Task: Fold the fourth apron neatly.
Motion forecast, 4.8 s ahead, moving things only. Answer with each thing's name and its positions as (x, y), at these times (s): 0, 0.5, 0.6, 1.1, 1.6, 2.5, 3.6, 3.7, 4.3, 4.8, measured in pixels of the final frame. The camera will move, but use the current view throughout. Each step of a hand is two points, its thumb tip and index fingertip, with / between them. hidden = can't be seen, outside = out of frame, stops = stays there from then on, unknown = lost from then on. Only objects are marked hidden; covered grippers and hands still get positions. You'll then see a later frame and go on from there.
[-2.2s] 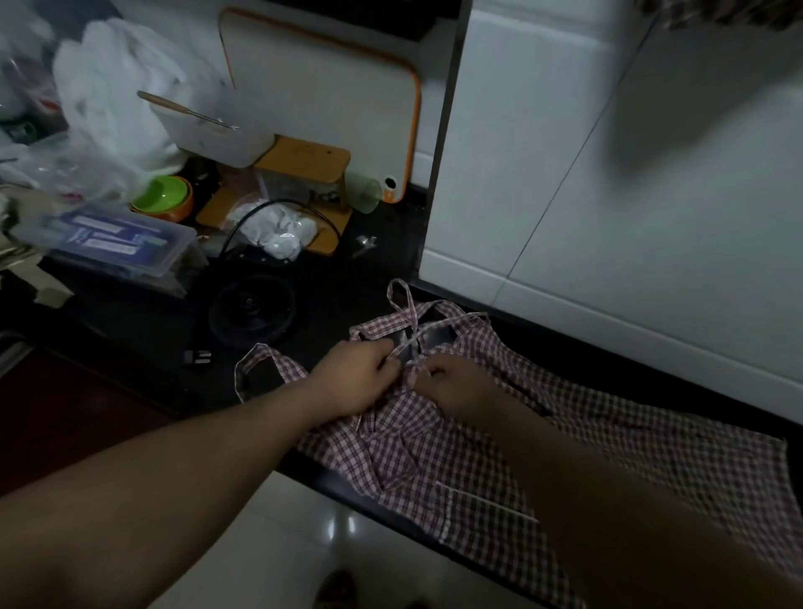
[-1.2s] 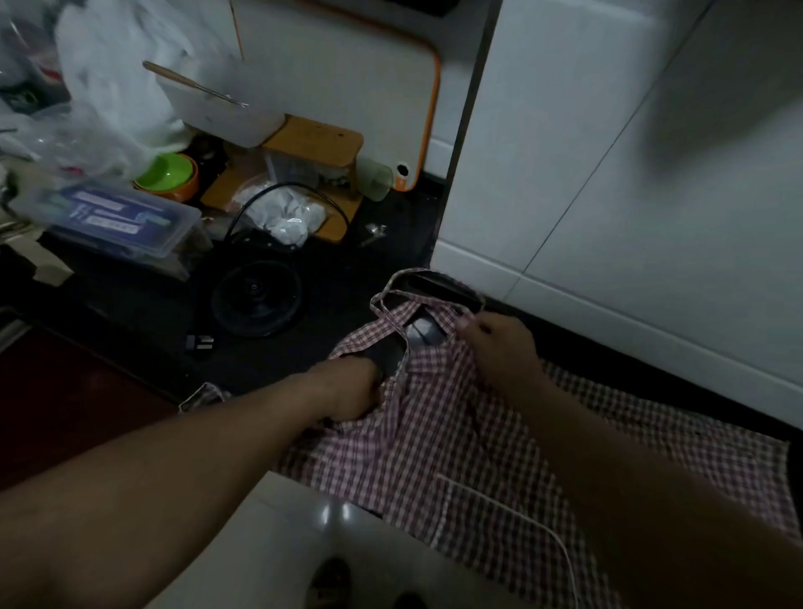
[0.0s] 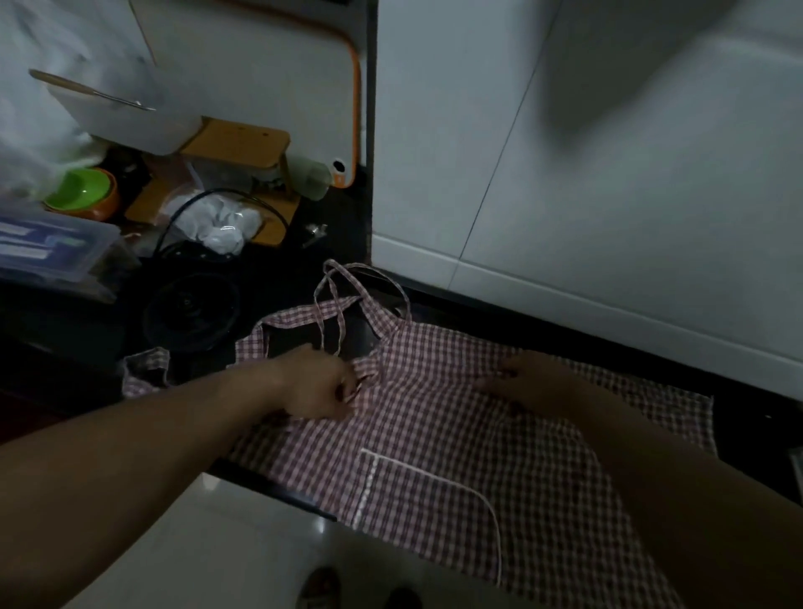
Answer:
red-and-white checked apron: (464, 446) (464, 444) (467, 439) (474, 427) (473, 414) (483, 435) (495, 439) (495, 437) (525, 449) (521, 447)
left hand: (350, 413)/(334, 408) (394, 359)/(377, 364) (398, 344)/(383, 349) (411, 316)/(415, 321) (411, 317)/(384, 315) (409, 504)/(405, 432) (540, 492)/(538, 438) (537, 493)/(538, 441) (570, 433)/(558, 383) (557, 422)/(541, 369)
right hand: (476, 381)/(481, 380) (496, 388)/(495, 391) (495, 387)/(496, 391) (509, 350)/(517, 372) (516, 352)/(540, 353) (441, 494)/(456, 444) (714, 456)/(711, 474) (704, 422)/(712, 425) (743, 407)/(736, 404) (647, 467)/(655, 429)

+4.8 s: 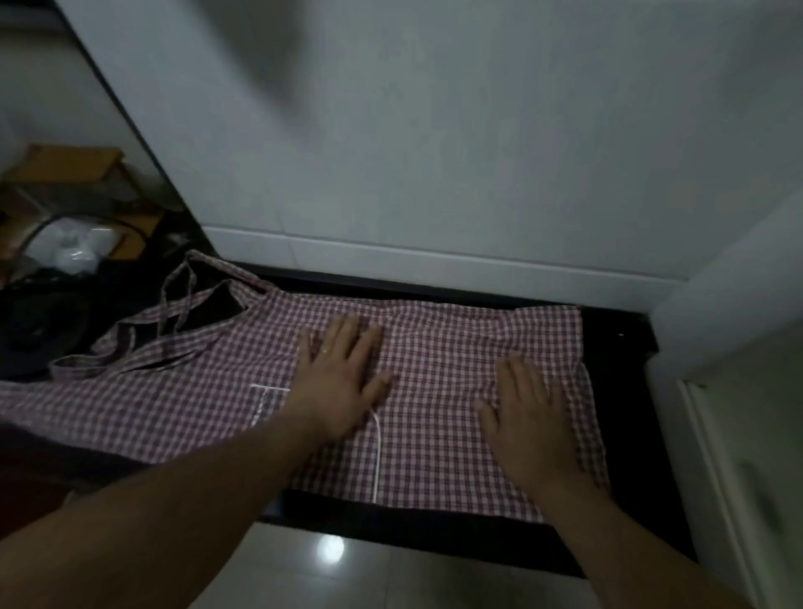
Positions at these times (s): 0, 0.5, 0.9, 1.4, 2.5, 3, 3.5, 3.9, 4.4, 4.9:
red-and-white checked apron: (364, 402) (341, 388) (278, 366) (284, 377) (364, 406) (358, 406) (314, 394) (306, 393) (354, 400) (367, 400)
left hand: (390, 370)/(379, 323) (208, 443)/(215, 397) (35, 393)/(38, 406) (112, 359)/(106, 350) (299, 314)/(295, 310) (290, 311)/(291, 306) (245, 393)/(268, 373) (258, 430)/(284, 397) (362, 387)/(362, 345) (389, 415)/(389, 362)
right hand: (483, 396)/(500, 362) (367, 453)/(394, 420) (180, 436)/(184, 390) (310, 425)/(332, 388) (504, 365)/(522, 359) (505, 354)/(520, 354) (553, 423)/(555, 402) (564, 399)/(564, 380) (546, 370)/(566, 374) (438, 386)/(441, 347)

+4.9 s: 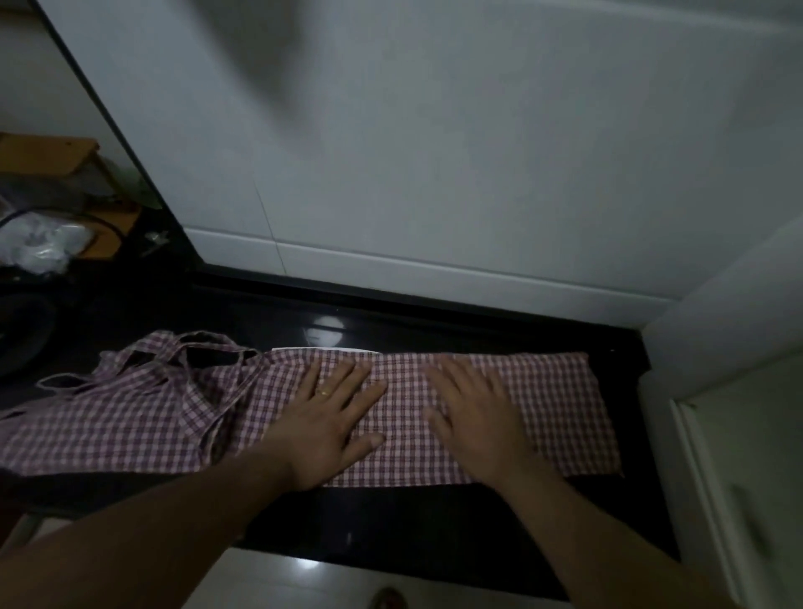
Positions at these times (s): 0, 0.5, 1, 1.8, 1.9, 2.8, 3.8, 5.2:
red-and-white checked apron: (358, 417) (360, 416) (305, 402) (234, 402) (226, 400) (223, 390) (266, 404) (341, 428)
left hand: (380, 433)/(381, 377) (308, 393)/(312, 355) (81, 426)/(81, 390) outside outside (3, 537)/outside (104, 372)/(107, 382) (188, 414)/(203, 356)
right hand: (432, 403)/(434, 362) (479, 436)/(495, 407) (326, 400)/(332, 380) (109, 413)/(120, 387) (120, 400)/(128, 396) (92, 347)/(93, 360) (123, 432)/(111, 399) (213, 430)/(243, 393)

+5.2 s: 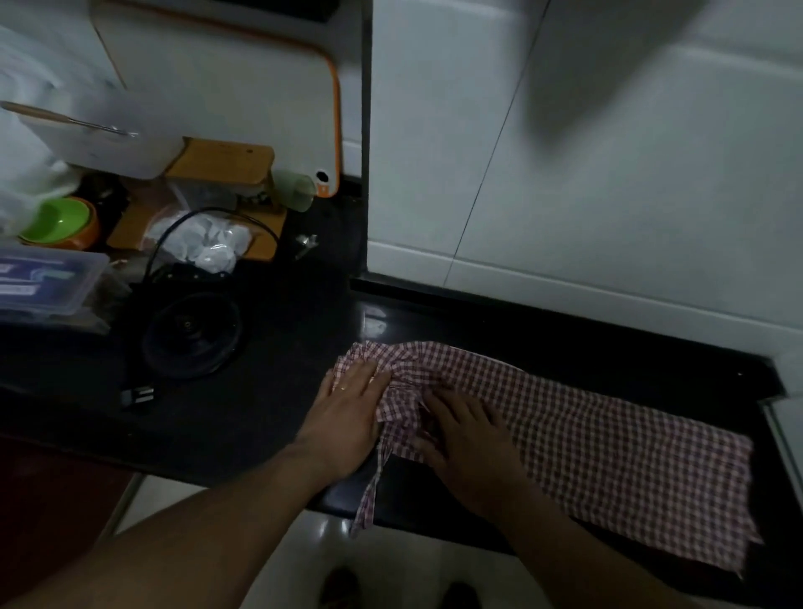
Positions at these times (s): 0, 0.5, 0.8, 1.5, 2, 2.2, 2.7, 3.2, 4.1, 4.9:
red-and-white checked apron: (540, 439) (554, 446) (597, 451) (611, 456) (593, 451) (593, 455) (640, 463) (642, 470) (637, 471) (641, 437)
left hand: (379, 415)/(387, 362) (379, 389)/(367, 385) (512, 384)/(505, 378) (509, 376)/(460, 367) (476, 392)/(455, 394) (477, 401)/(458, 396) (599, 445)/(586, 424) (577, 450)/(563, 400) (619, 448)/(570, 434) (615, 452)/(597, 471)
right hand: (420, 433)/(428, 399) (436, 425)/(440, 395) (466, 427)/(457, 401) (538, 417)/(532, 427) (488, 425)/(497, 389) (482, 435)/(495, 393) (586, 425)/(562, 434) (593, 448)/(607, 417) (665, 452)/(645, 449) (648, 421)/(669, 428)

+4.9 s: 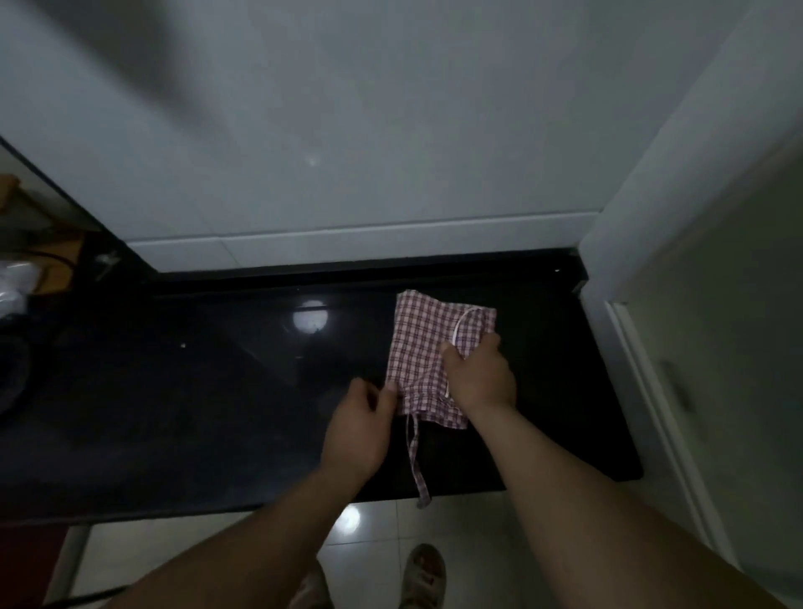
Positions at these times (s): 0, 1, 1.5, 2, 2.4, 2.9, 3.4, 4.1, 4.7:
red-and-white checked apron: (437, 358) (431, 360) (436, 366) (423, 361) (414, 365) (427, 377) (423, 355) (398, 383) (387, 389)
left hand: (393, 381)/(387, 404) (394, 437)/(400, 446) (397, 437)/(395, 451) (400, 373)/(405, 386) (396, 390)/(396, 395) (412, 385)/(414, 383) (386, 384)/(412, 360) (347, 396)/(359, 379) (421, 269)/(411, 266)
right hand: (448, 341)/(482, 341) (410, 421)/(409, 427) (452, 290)/(453, 315) (437, 284)/(442, 319) (443, 291)/(432, 315) (444, 314)/(435, 344) (450, 295)/(449, 320) (378, 346)/(385, 375) (373, 357)/(378, 382)

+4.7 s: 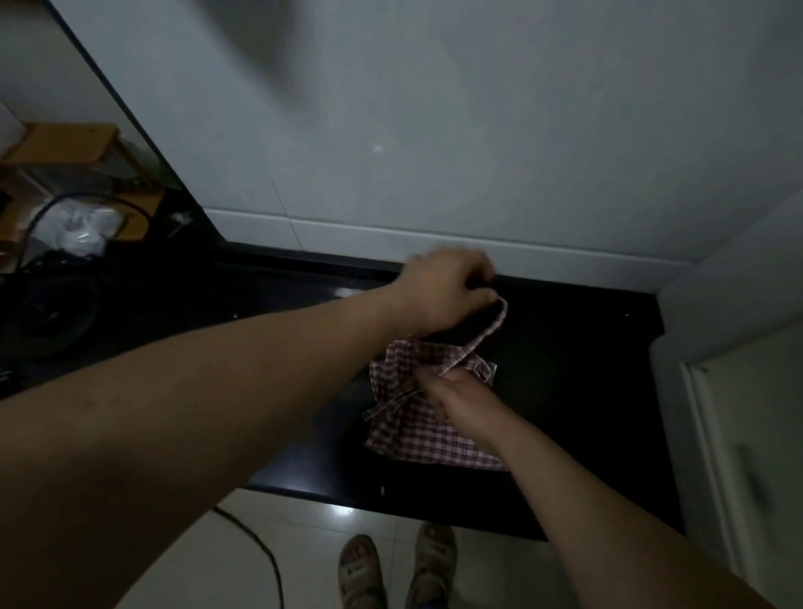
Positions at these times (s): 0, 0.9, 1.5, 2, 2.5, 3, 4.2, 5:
red-and-white checked apron: (429, 408) (447, 409) (450, 408) (455, 392) (464, 394) (459, 387) (463, 387) (455, 378)
left hand: (490, 292)/(477, 286) (435, 394)/(421, 386) (414, 369)/(410, 386) (392, 353)/(396, 367) (457, 346)/(457, 368) (459, 372)/(439, 394) (462, 378)/(445, 392) (421, 393)/(423, 383)
right hand: (419, 370)/(420, 398) (430, 380)/(424, 374) (442, 387)/(432, 375) (499, 401)/(490, 405) (487, 362)/(493, 387) (464, 354)/(454, 371) (457, 374)/(450, 378) (484, 354)/(471, 361)

